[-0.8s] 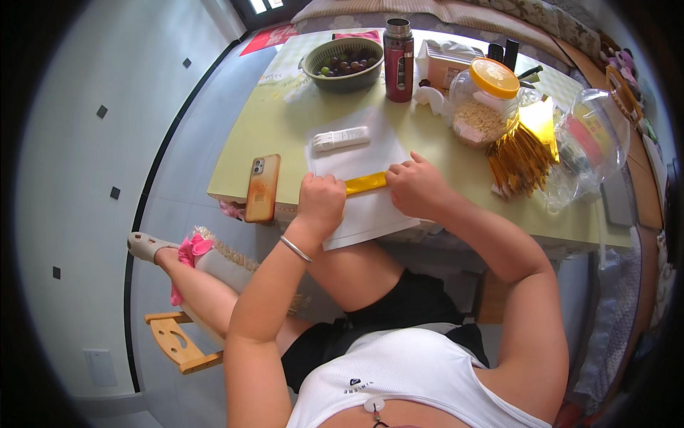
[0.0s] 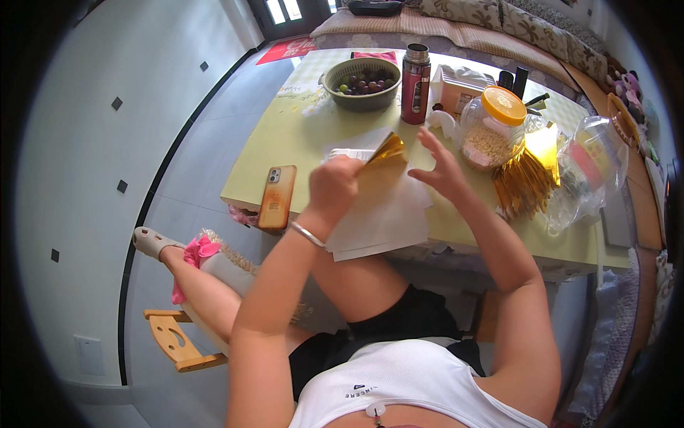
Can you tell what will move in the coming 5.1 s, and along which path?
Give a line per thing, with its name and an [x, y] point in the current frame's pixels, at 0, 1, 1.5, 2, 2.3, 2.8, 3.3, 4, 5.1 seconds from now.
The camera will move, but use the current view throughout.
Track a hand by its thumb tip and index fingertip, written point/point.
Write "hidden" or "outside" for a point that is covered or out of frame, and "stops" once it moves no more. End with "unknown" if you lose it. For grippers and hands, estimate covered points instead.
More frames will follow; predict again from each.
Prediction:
gold foil paper sheet with white back: [382, 163] [374, 202] [374, 204] [374, 193] stops
left hand: [353, 173]/[357, 171] [356, 244]/[358, 235] [357, 229]/[355, 222] [355, 201]/[348, 201] [354, 203]/[350, 201] [351, 199]/[342, 193] [390, 242]/[377, 202] [390, 243]/[383, 201] [335, 206]/[340, 188]
right hand: [407, 177]/[418, 130] [394, 239]/[394, 232] [401, 226]/[400, 220] [397, 195]/[401, 190] [396, 196]/[400, 192] [401, 189]/[408, 187] [406, 188]/[414, 190] [406, 187]/[412, 172] [400, 224]/[399, 200]

